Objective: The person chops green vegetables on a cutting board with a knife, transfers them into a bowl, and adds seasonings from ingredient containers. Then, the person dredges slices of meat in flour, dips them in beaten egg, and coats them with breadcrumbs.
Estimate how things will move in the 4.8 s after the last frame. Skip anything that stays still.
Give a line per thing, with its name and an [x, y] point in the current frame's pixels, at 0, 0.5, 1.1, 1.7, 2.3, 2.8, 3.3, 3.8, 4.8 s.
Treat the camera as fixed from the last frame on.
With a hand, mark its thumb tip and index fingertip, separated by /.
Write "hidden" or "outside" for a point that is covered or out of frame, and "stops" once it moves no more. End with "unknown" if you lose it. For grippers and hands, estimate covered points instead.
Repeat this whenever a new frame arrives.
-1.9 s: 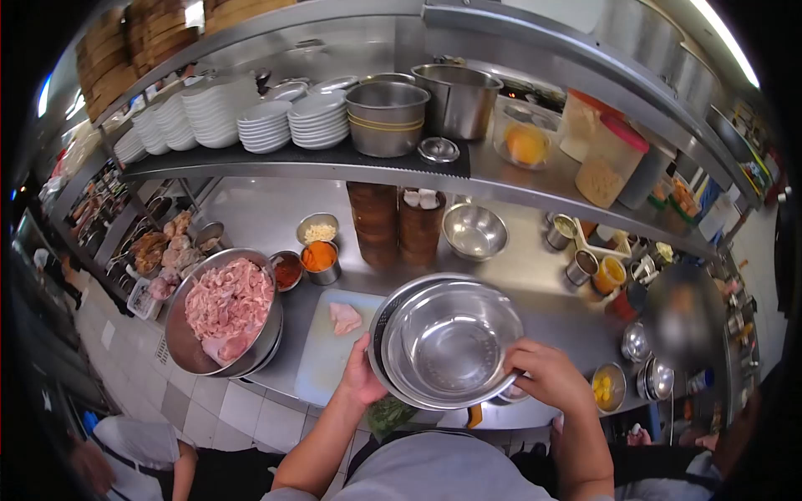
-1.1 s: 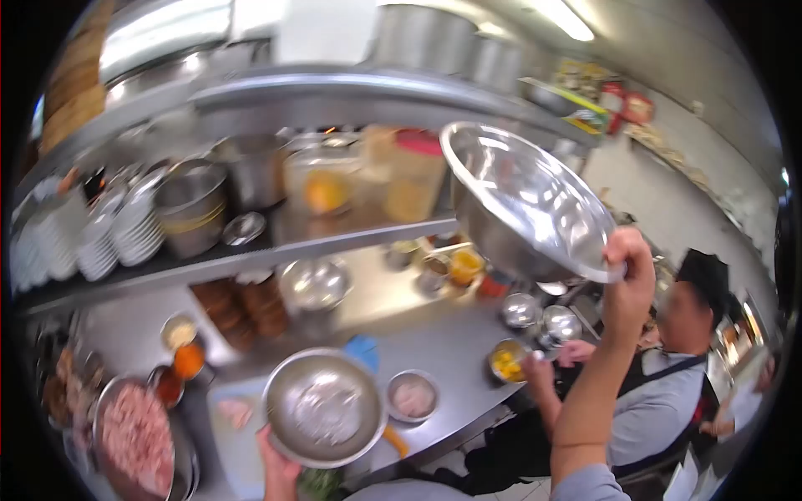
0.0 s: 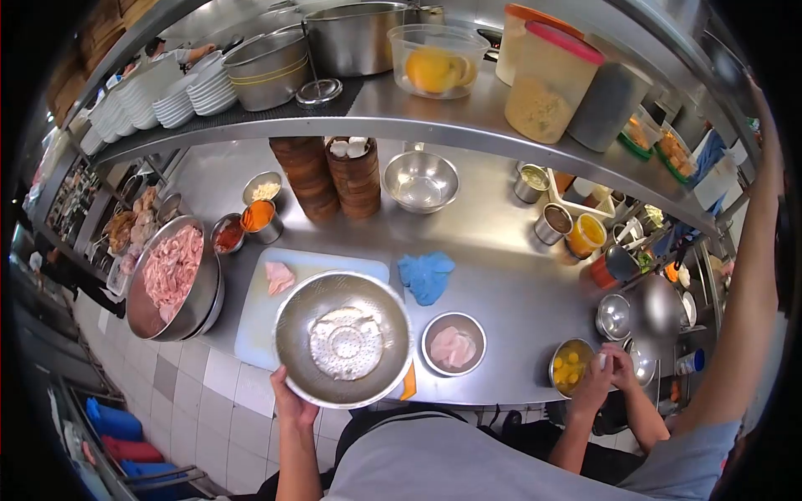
perforated steel colander bowl: [343, 339] [367, 329] [425, 352] [463, 346] stops
small steel bowl of meat slices: [452, 343] [452, 343] [462, 304] [469, 273] [462, 273] stops
clear plastic bag: [308, 381] [308, 381] [308, 381] [308, 381] [317, 341] [327, 349] [325, 355] [333, 348] [343, 354]
bunch of leafy green vegetables: [307, 381] [307, 381] [307, 381] [307, 381] [307, 344] [312, 350] [309, 355] [313, 349] [321, 352]
left hand: [280, 363]/[302, 346] [308, 338]/[327, 328] [374, 362]/[376, 341] [415, 350]/[406, 327] [331, 310]/[327, 298] [315, 306]/[312, 291] [318, 304]/[320, 289] [338, 308]/[342, 298] [298, 303]/[312, 307]

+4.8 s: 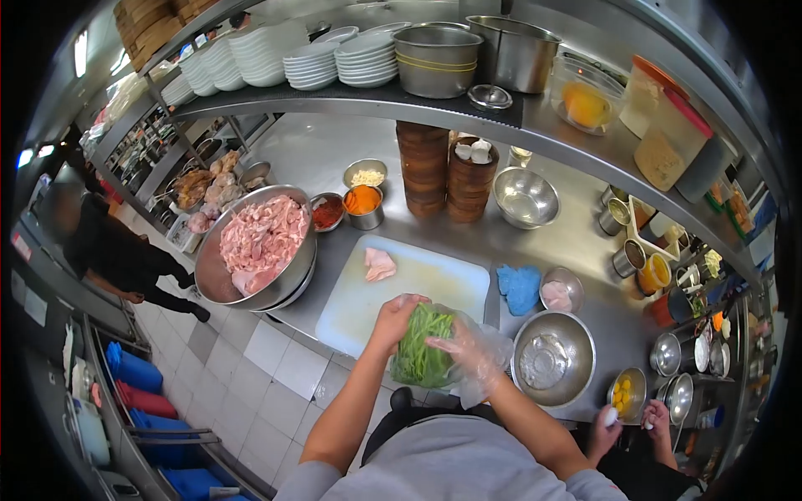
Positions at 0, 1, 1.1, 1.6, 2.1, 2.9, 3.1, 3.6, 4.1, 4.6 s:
clear plastic bag: [445, 351] [447, 359] [451, 355] [466, 329] [438, 321] [401, 318] [376, 312] [314, 293] [353, 351] [337, 275]
bunch of leafy green vegetables: [424, 346] [438, 337] [443, 331] [480, 328] [477, 309] [487, 296] [499, 301] [451, 319] [426, 307] [435, 314]
left hand: [416, 294]/[427, 301] [419, 279]/[434, 287] [426, 275]/[440, 283] [399, 282]/[414, 281] [351, 284]/[366, 291] [355, 325]/[362, 307] [342, 325]/[350, 310] [325, 312]/[338, 309] [341, 304]/[347, 301] [348, 287]/[354, 279]
right hand: [430, 337]/[440, 310] [422, 358]/[448, 302] [426, 351]/[455, 298] [485, 319]/[495, 298] [508, 292]/[494, 278] [528, 272]/[514, 262] [545, 277]/[531, 264] [485, 285]/[472, 279] [440, 273]/[463, 278] [481, 290]/[491, 293]

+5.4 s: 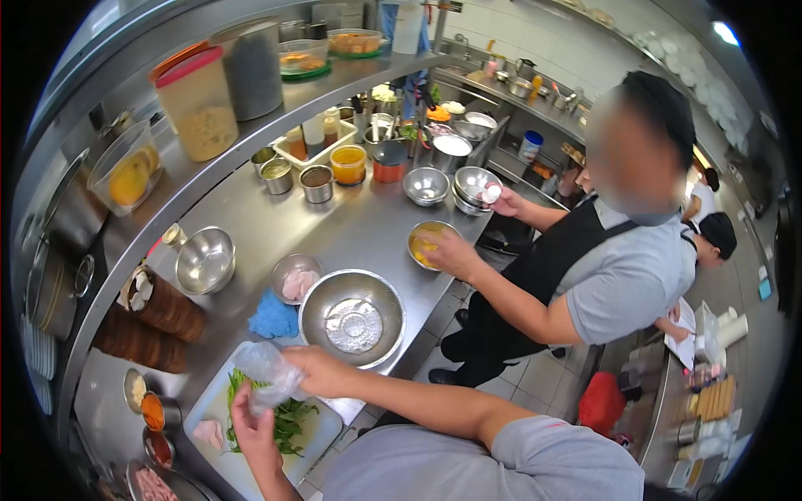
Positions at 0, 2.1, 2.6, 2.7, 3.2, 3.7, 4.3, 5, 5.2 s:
bunch of leafy green vegetables: [273, 416] [273, 416] [273, 416] [273, 416] [263, 415] [265, 421] [267, 425] [250, 430] [250, 430]
orange-handled knife: [318, 371] [318, 371] [318, 371] [318, 371] [309, 376] [302, 389] [301, 408] [265, 394] [272, 389]
left hand: [260, 405]/[249, 383] [268, 462]/[248, 465] [286, 395]/[232, 398] [272, 392]/[217, 394] [284, 406]/[236, 384] [278, 414]/[239, 399] [282, 422]/[247, 409] [270, 424]/[217, 416] [237, 442]/[211, 441]
right hand: [292, 384]/[271, 364] [500, 255]/[504, 251] [440, 347]/[437, 351] [404, 376]/[391, 376] [328, 384]/[312, 361] [336, 404]/[330, 390] [338, 419]/[336, 407] [299, 411]/[298, 396] [304, 408]/[304, 394]

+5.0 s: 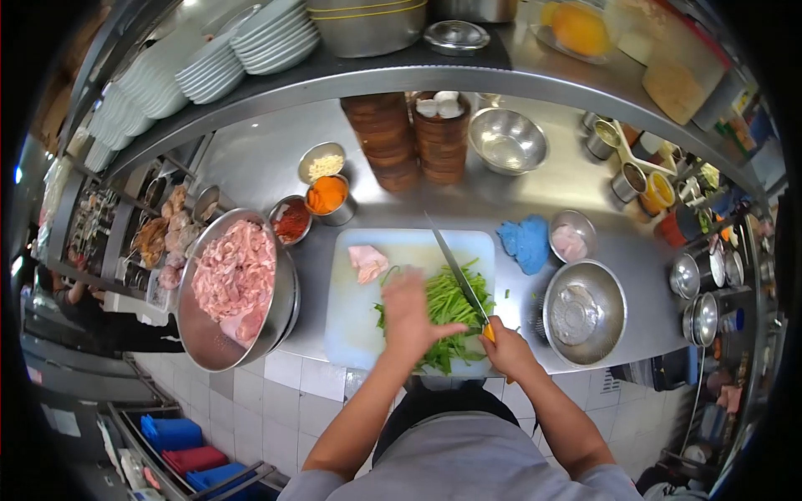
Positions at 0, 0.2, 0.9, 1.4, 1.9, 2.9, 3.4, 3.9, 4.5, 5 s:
orange-handled knife: [469, 294] [488, 301] [479, 344] [476, 343] [447, 307] [449, 353] [435, 337] [452, 314] [524, 342] [502, 340]
left hand: [456, 325]/[417, 272] [404, 305]/[372, 277] [443, 333]/[418, 288] [441, 329]/[420, 294] [441, 331]/[422, 290] [434, 350]/[397, 317] [438, 350]/[401, 317] [413, 347]/[393, 317] [393, 324]/[379, 306] [385, 330]/[373, 315]
right hand: [483, 337]/[493, 325] [497, 344]/[508, 332] [500, 388]/[509, 375] [499, 388]/[511, 377] [459, 347]/[468, 334] [486, 384]/[494, 369] [462, 368]/[467, 353] [482, 361]/[492, 344] [525, 377]/[538, 361] [498, 356]/[512, 334]

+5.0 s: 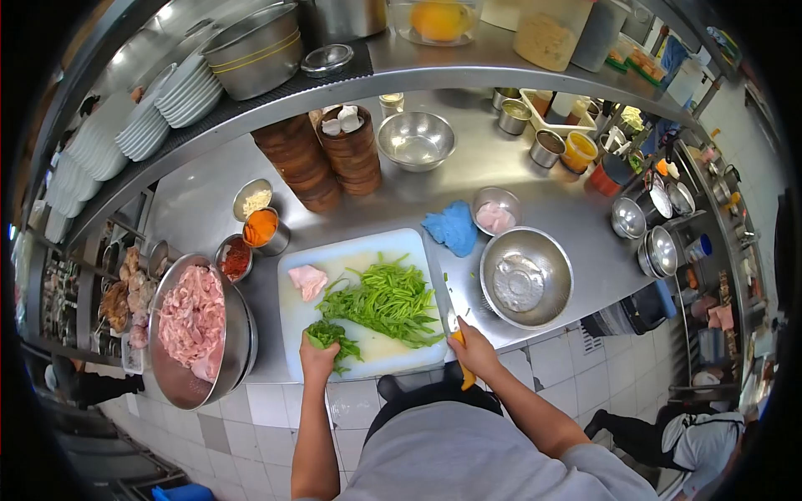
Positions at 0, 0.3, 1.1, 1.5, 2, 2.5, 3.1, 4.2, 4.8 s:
bunch of leafy green vegetables: [380, 306] [377, 305] [378, 308] [388, 306] [395, 301] [395, 301] [378, 300] [382, 302] [360, 295]
left hand: [336, 338]/[322, 327] [333, 344]/[318, 332] [325, 358]/[311, 347] [365, 340]/[350, 322] [536, 297]/[529, 254] [382, 313]/[354, 293] [384, 321]/[353, 284] [380, 302]/[378, 278] [348, 287]/[346, 265]
right hand: [451, 339]/[460, 315] [471, 314]/[467, 298] [458, 284]/[454, 281] [466, 307]/[465, 306] [560, 273]/[558, 265] [480, 341]/[486, 276] [395, 334]/[388, 283] [391, 329]/[380, 284] [366, 298]/[353, 270]

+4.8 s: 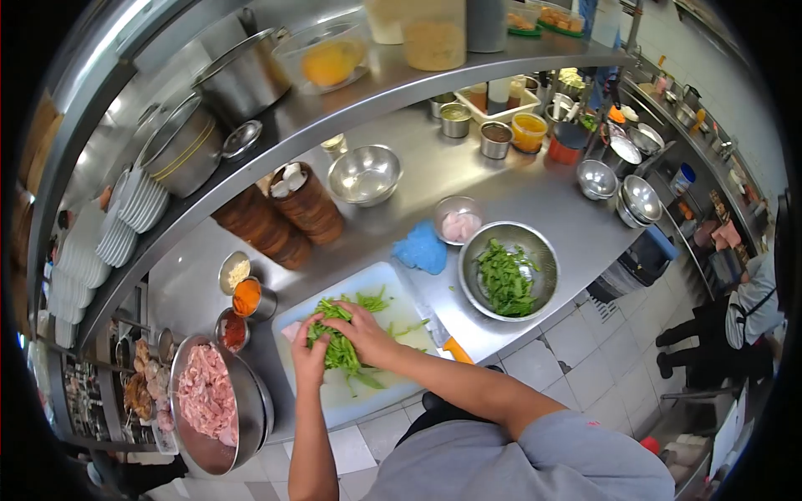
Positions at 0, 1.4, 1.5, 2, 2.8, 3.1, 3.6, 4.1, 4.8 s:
perforated steel colander bowl: [508, 271] [508, 271] [509, 271] [551, 314] [476, 429] [445, 417] [449, 419] [490, 436] [561, 323]
bunch of leafy green vegetables: [341, 338] [507, 275] [507, 276] [547, 319] [472, 432] [445, 423] [445, 422] [490, 441] [561, 322]
left hand: [327, 334]/[321, 314] [387, 374]/[355, 366] [371, 378]/[333, 375] [388, 321]/[361, 288] [416, 365]/[419, 354] [435, 419]/[440, 412] [383, 401]/[388, 394] [467, 459]/[483, 454] [435, 252]/[428, 236]
right hand: [350, 339]/[327, 317] [550, 255]/[556, 235] [547, 261]/[551, 248] [577, 341]/[576, 332] [500, 449]/[501, 444] [473, 433]/[473, 426] [478, 437]/[478, 430] [510, 457]/[512, 450] [591, 346]/[586, 343]

